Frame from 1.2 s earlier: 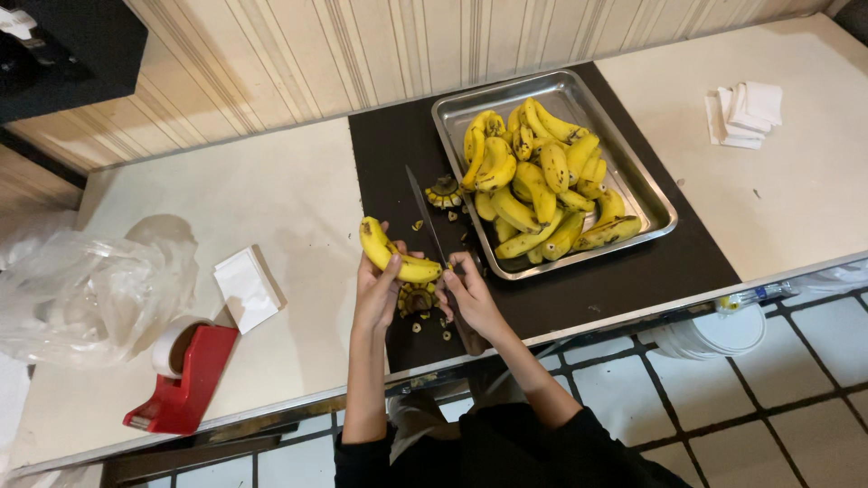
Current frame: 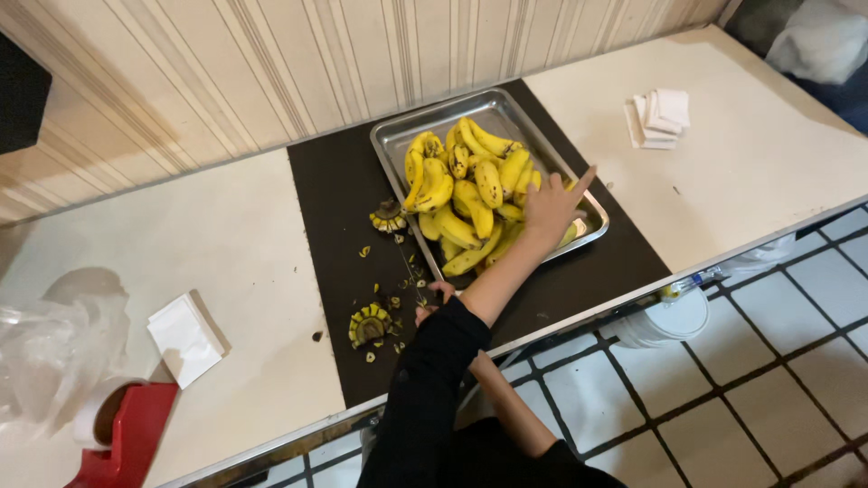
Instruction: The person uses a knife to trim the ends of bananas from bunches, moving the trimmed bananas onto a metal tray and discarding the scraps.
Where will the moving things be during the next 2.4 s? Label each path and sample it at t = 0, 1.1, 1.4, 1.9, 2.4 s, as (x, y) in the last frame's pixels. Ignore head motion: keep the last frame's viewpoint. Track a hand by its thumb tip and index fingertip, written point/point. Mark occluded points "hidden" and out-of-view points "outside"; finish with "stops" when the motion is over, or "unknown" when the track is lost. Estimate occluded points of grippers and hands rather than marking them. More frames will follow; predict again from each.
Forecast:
yellow banana: (571, 203) (548, 189) stops
long kitchen knife: (430, 262) (453, 259) (467, 259) (484, 258) (483, 258)
banana crown stem scrap: (369, 325) (372, 322) (389, 300) (390, 284) (301, 259)
banana crown stem scrap: (388, 217) (388, 217) (388, 217) (388, 217) (294, 211)
left hand: (595, 215)/(610, 158) (434, 369)/(363, 321) (453, 350)/(392, 296) (448, 264)/(447, 232) (322, 221)/(316, 205)
right hand: (425, 294)/(436, 288) (457, 278)/(466, 266) (473, 279)/(478, 266) (489, 281)/(494, 272) (488, 285)/(492, 276)

